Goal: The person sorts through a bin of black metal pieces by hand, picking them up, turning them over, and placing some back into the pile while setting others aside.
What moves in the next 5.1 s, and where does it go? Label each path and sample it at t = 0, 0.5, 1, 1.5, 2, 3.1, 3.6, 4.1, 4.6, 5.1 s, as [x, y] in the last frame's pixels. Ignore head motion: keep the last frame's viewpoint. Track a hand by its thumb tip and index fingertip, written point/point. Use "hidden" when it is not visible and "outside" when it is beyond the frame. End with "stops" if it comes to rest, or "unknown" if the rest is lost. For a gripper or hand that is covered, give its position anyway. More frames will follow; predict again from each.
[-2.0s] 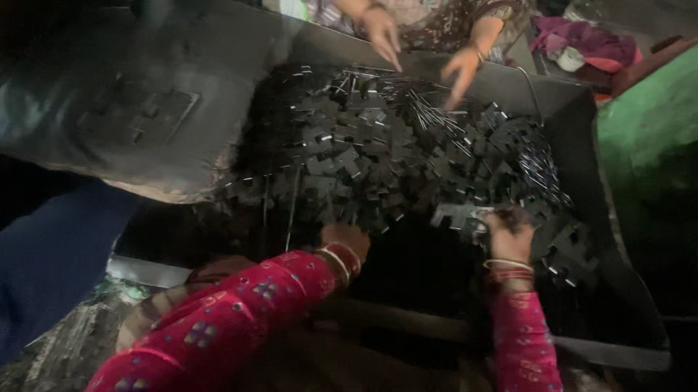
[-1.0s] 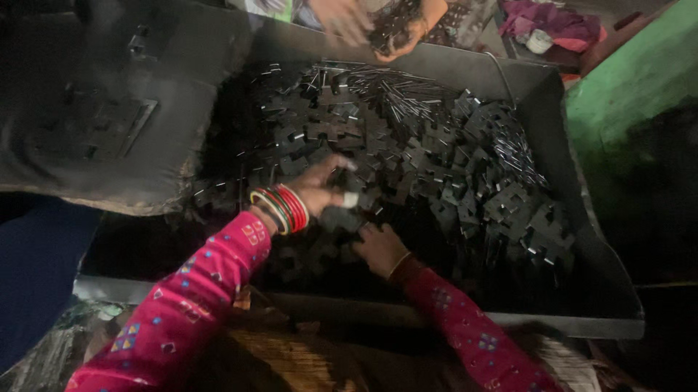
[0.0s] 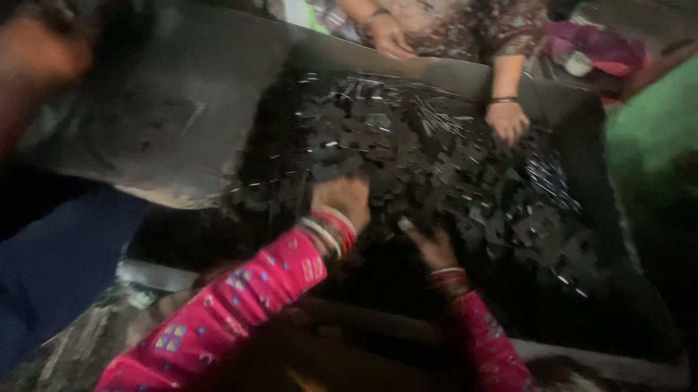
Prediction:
notched black metal hinge plate: hidden hidden [458, 204] [428, 201] [393, 197] [378, 191] [277, 155] [174, 118] [174, 118] hidden
notched black metal hinge plate: hidden hidden hidden hidden hidden hidden [456, 249] [431, 247] [408, 246] [388, 245]
left hand: [357, 198]/[354, 199] [204, 100]/[180, 68] [356, 243]/[350, 244] [358, 250]/[355, 246] [385, 163]/[390, 184] [379, 213]/[378, 214] [241, 109]/[242, 114] [261, 133]/[249, 119] [360, 254]/[360, 246] [390, 257]/[388, 242]
right hand: [416, 226]/[414, 219] [417, 210]/[438, 216] [482, 215]/[483, 206] [392, 261]/[393, 247] [441, 247]/[439, 236] [444, 208]/[456, 198] [457, 232]/[448, 229] [405, 292]/[400, 275] [407, 278]/[405, 277] [407, 288]/[403, 269]

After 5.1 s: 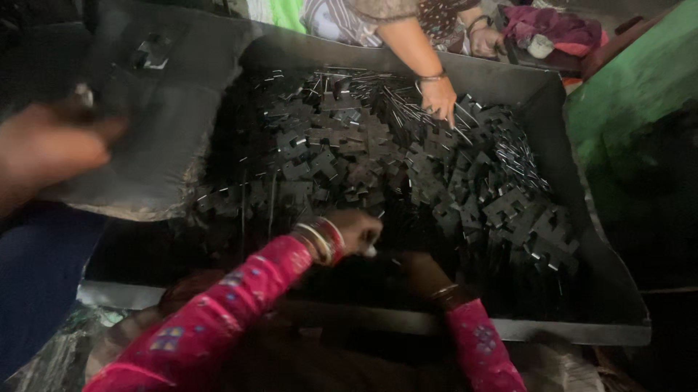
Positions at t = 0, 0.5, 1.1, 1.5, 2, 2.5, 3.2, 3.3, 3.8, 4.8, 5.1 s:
notched black metal hinge plate: [371, 242] [337, 167] [367, 204] [393, 237] [261, 186] [119, 132] [119, 132] [119, 132] hidden hidden hidden
notched black metal hinge plate: hidden hidden hidden hidden hidden hidden [520, 239] [466, 244] [377, 243] [384, 216] [372, 183]
left hand: [372, 254]/[370, 240] [347, 165]/[346, 151] [374, 207]/[373, 201] [404, 253]/[387, 219] [161, 105]/[155, 95] [325, 198]/[323, 200] [336, 262]/[330, 262] [335, 262]/[330, 261] [368, 245]/[364, 224] [369, 231]/[370, 222] [357, 205]/[361, 179]
right hand: [392, 284]/[387, 265] [414, 252]/[420, 243] [408, 233]/[410, 228] [415, 223]/[398, 220] [443, 209]/[452, 210] [434, 199]/[451, 196] [543, 225]/[507, 217] [486, 224]/[453, 228] [397, 276]/[391, 263] [426, 260]/[430, 252] [462, 280]/[472, 266]

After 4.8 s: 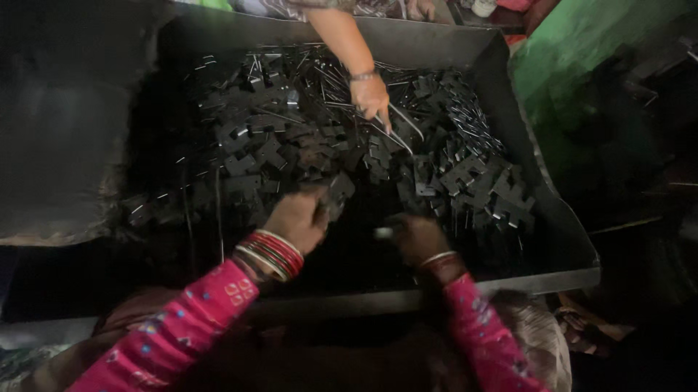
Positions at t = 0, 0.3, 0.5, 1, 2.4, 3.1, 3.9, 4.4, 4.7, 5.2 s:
notched black metal hinge plate: [336, 196] [315, 163] [232, 154] [14, 131] hidden hidden hidden hidden hidden hidden
notched black metal hinge plate: hidden hidden hidden hidden [323, 224] [377, 227] hidden hidden hidden hidden
notched black metal hinge plate: hidden hidden hidden hidden hidden hidden hidden [485, 177] [361, 237] [300, 148]
left hand: [323, 213]/[325, 204] [304, 188]/[306, 160] [188, 128]/[190, 136] [196, 134]/[178, 130] [330, 213]/[328, 194] [371, 238]/[353, 211] [106, 126]/[95, 136] [302, 233]/[298, 241] [300, 216]/[296, 213] [301, 147]/[294, 114]
right hand: [389, 233]/[393, 225] [427, 247]/[436, 232] [424, 250]/[440, 226] [426, 237]/[439, 225] [379, 238]/[377, 227] [396, 216]/[378, 217] [443, 187]/[448, 178] [495, 190]/[483, 177] [352, 238]/[340, 225] [347, 247]/[347, 235]

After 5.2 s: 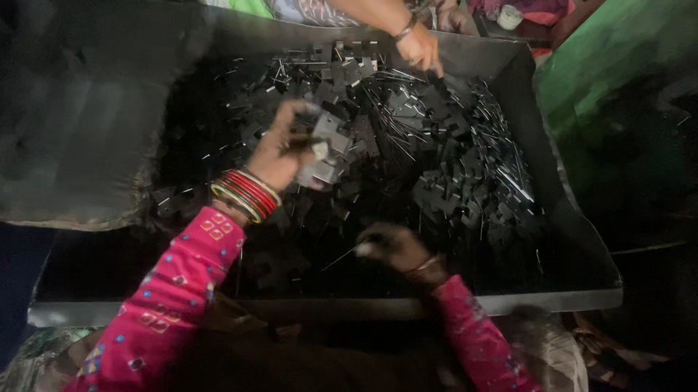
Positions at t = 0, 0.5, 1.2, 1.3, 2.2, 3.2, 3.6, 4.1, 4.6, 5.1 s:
notched black metal hinge plate: [324, 152] [378, 221] [97, 141] [57, 130] [57, 130] hidden hidden hidden hidden hidden
notched black metal hinge plate: hidden hidden hidden hidden [328, 166] [381, 225] [248, 185] [68, 130] stops
shiny notched metal hinge plate: hidden hidden hidden hidden hidden hidden hidden hidden [506, 190] [339, 197]
left hand: [324, 151]/[320, 120] [393, 249]/[371, 224] [121, 115]/[85, 89] [203, 130]/[189, 134] [308, 158]/[306, 151] [385, 239]/[368, 221] [176, 129]/[160, 114] [248, 139]/[233, 146] [341, 239]/[335, 232] [333, 180]/[333, 162]
right hand: [363, 252]/[363, 241] [401, 223]/[392, 224] [442, 209]/[448, 203] [442, 200]/[447, 195] [379, 211]/[370, 200] [400, 213]/[385, 211] [444, 221]/[459, 217] [465, 215]/[477, 204] [517, 216]/[520, 200] [404, 224]/[394, 206]

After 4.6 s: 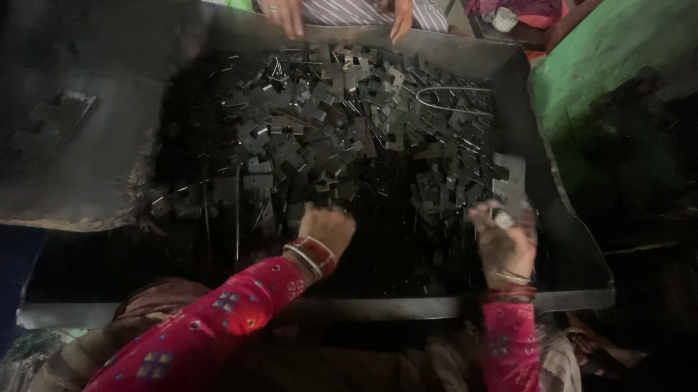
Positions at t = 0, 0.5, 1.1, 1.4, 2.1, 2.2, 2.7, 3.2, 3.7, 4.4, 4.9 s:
shiny notched metal hinge plate: [507, 187] [337, 196] [339, 190] [364, 213] [9, 125] [9, 125] [9, 125] [9, 125] [9, 125] hidden hidden
notched black metal hinge plate: hidden hidden hidden hidden hidden hidden [501, 215] [410, 185] [300, 149] [312, 149] outside
left hand: [337, 238]/[332, 231] [331, 178]/[330, 161] [342, 172]/[338, 160] [347, 223]/[344, 217] [76, 87]/[33, 60] [177, 100]/[164, 94] [314, 214]/[311, 204] [333, 229]/[333, 220] [300, 123]/[306, 119] [294, 166]/[295, 154] outside
right hand: [512, 214]/[514, 199] [399, 223]/[390, 205] [434, 205]/[418, 206] [391, 211]/[367, 216] [456, 216]/[476, 216] [450, 222]/[473, 215] [526, 208]/[502, 199] [385, 231]/[381, 214] [420, 200]/[422, 193] [390, 233]/[395, 215] [426, 260]/[426, 236]

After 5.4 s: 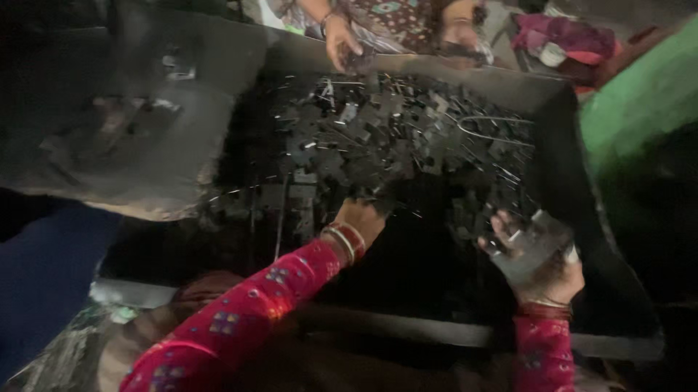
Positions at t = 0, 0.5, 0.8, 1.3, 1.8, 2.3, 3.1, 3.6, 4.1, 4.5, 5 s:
notched black metal hinge plate: [531, 247] [450, 231] [386, 265] [340, 173] [388, 212] [300, 182] [151, 131] [151, 131] [151, 131] hidden hidden
notched black metal hinge plate: hidden hidden hidden hidden hidden hidden [546, 245] [514, 246] [491, 247] [390, 162] [386, 214]
left hand: [372, 222]/[371, 220] [385, 264]/[385, 243] [383, 276]/[386, 261] [345, 157]/[348, 159] [376, 227]/[376, 212] [167, 111]/[161, 106] [351, 286]/[347, 283] [373, 246]/[372, 245] [348, 261]/[352, 251] [372, 187]/[371, 155] [375, 224]/[371, 212]
right hand: [551, 248]/[527, 225] [437, 234]/[443, 229] [423, 232]/[422, 226] [476, 232]/[463, 225] [431, 243]/[435, 241] [473, 242]/[493, 245] [559, 244]/[541, 226] [413, 254]/[409, 247] [489, 234]/[486, 227] [453, 250]/[442, 244] [419, 242]/[410, 232]

